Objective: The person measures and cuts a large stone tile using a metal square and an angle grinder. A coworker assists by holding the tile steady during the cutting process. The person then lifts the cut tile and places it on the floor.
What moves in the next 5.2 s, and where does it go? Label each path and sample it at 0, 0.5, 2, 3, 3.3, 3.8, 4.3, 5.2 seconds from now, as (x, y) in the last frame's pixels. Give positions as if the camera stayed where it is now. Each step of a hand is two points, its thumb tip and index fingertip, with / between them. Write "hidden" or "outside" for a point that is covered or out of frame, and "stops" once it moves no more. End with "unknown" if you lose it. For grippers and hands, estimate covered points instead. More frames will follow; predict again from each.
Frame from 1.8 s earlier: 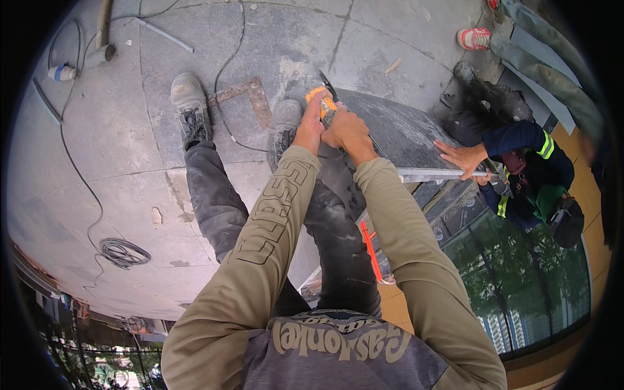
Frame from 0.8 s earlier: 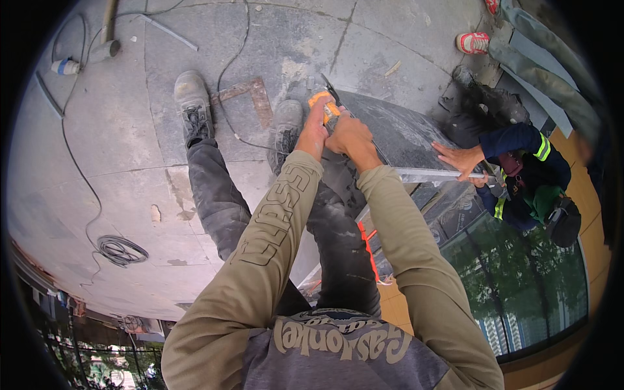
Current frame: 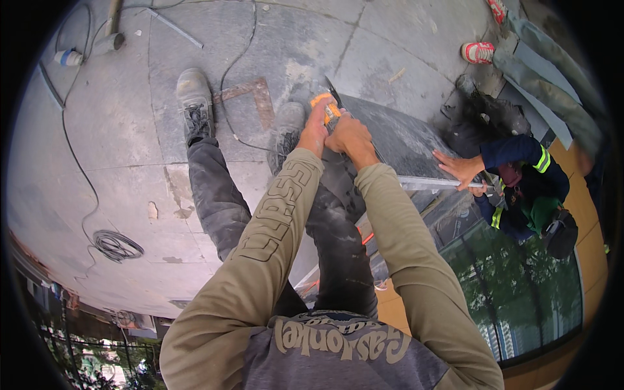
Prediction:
left hand: (331, 97)/(334, 101) (337, 103)/(337, 105) (337, 103)/(335, 102) (335, 103)/(335, 102) (337, 107)/(337, 104) (342, 112)/(342, 112) stops
right hand: (332, 141)/(349, 114) (334, 146)/(352, 116) (330, 142)/(350, 116) (332, 140)/(350, 116) (333, 144)/(351, 117) (339, 156)/(356, 125) (339, 151)/(355, 126) (335, 147)/(353, 126)

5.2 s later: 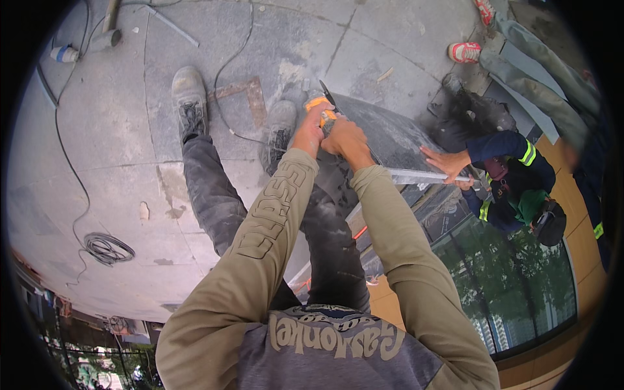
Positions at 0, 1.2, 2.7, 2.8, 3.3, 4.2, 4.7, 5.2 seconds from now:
orange angle grinder: (324, 112) (326, 118) (331, 124) (331, 124) (329, 122) (333, 131) stops
left hand: (333, 107)/(332, 107) (333, 119)/(337, 114) (340, 120)/(340, 121) (339, 121)/(340, 122) (336, 120)/(339, 119) (347, 127)/(344, 126) (339, 123)/(344, 123) (348, 127)/(344, 126)
right hand: (327, 144)/(343, 124) (333, 154)/(349, 130) (340, 166)/(356, 145) (340, 165)/(356, 145) (337, 160)/(352, 139) (342, 172)/(359, 151) (339, 165)/(356, 144) (342, 172)/(360, 152)

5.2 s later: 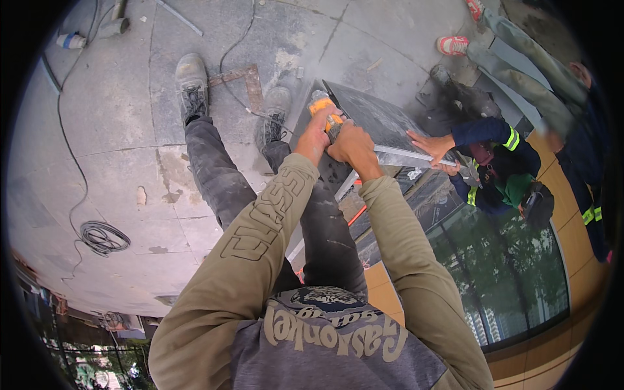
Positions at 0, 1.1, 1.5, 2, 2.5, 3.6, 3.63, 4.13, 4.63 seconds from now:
orange angle grinder: (326, 112) (330, 117) (331, 120) (264, 124) (312, 193) (346, 260) (345, 260) (287, 215) (219, 131)
large gray stone tile: (384, 122) (384, 122) (384, 122) (384, 122) (384, 122) (386, 112) (385, 110) (407, 111) (413, 122)
left hand: (339, 109)/(335, 109) (340, 115)/(342, 115) (346, 120)/(342, 119) (268, 132)/(274, 119) (262, 288)/(266, 235) (374, 129)/(378, 140) (372, 128)/(376, 139) (362, 123)/(362, 129) (361, 125)/(362, 132)
right hand: (333, 149)/(349, 132) (336, 155)/(352, 135) (340, 163)/(356, 139) (272, 196)/(293, 161) (267, 251)/(283, 220) (335, 260)/(328, 259) (336, 259)/(329, 258) (300, 192)/(281, 194) (244, 90)/(208, 94)

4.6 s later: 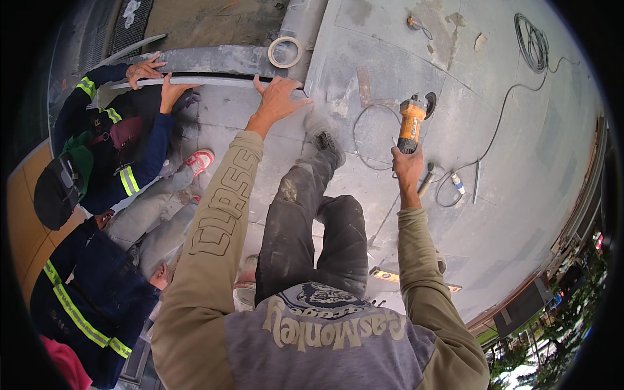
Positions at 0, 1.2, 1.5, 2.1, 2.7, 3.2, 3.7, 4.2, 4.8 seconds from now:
orange angle grinder: (412, 122) (388, 76) (388, 76) (384, 75) (386, 74) (384, 73) (385, 72) (384, 74) hidden
large gray stone tile: (210, 83) (216, 68) (216, 70) (209, 70) (215, 67) (210, 72) (205, 71) (201, 71) (199, 67)
left hand: (309, 104)/(298, 90) (303, 97)/(300, 85) (303, 97)/(299, 87) (306, 99)/(296, 83) (306, 99)/(299, 83) (303, 101)/(297, 87) (303, 100)/(295, 85) (303, 98)/(294, 83) (299, 97)/(293, 84)
right hand: (395, 149)/(410, 145) (373, 91)/(394, 88) (373, 91)/(395, 88) (369, 93)/(391, 85) (371, 92)/(392, 86) (371, 93)/(386, 89) stops

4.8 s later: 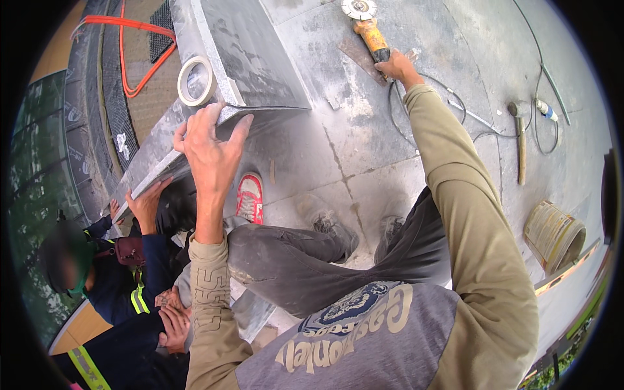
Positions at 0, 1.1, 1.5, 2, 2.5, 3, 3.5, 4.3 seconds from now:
large gray stone tile: (166, 166) (164, 175) (161, 182) (164, 194) (181, 185) (161, 187) (186, 169) (190, 189)
left hand: (249, 120)/(224, 109) (236, 142)/(230, 117) (237, 140)/(233, 111) (236, 150)/(235, 124) (246, 151)/(231, 142) (202, 148)/(195, 143) (129, 211)/(132, 210) (133, 230)/(135, 227)

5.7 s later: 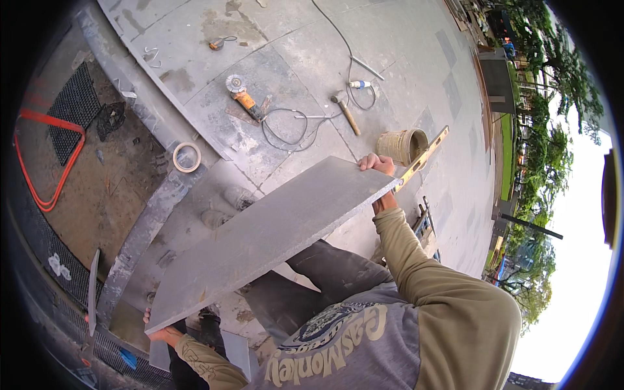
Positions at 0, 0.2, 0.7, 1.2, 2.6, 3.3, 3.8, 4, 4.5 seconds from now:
large gray stone tile: (273, 234) (320, 230) (413, 195) (446, 171) (460, 207) (461, 210) (465, 201) (469, 194) (475, 172)
left hand: (146, 326)/(148, 323) (143, 330)/(145, 326) (128, 233)/(133, 235) (411, 3)/(411, 7) (471, 96)/(470, 101) (434, 198)/(435, 196) (423, 256)/(425, 250) (431, 263)/(432, 256) (455, 256)/(455, 251)
right hand: (374, 148)/(368, 159) (428, 160)/(424, 168) (459, 190)/(457, 191) (447, 249)/(446, 243) (437, 291)/(436, 287) (472, 223)/(471, 222) (486, 178)/(485, 180) (487, 163)/(486, 165) (483, 115)/(481, 118)

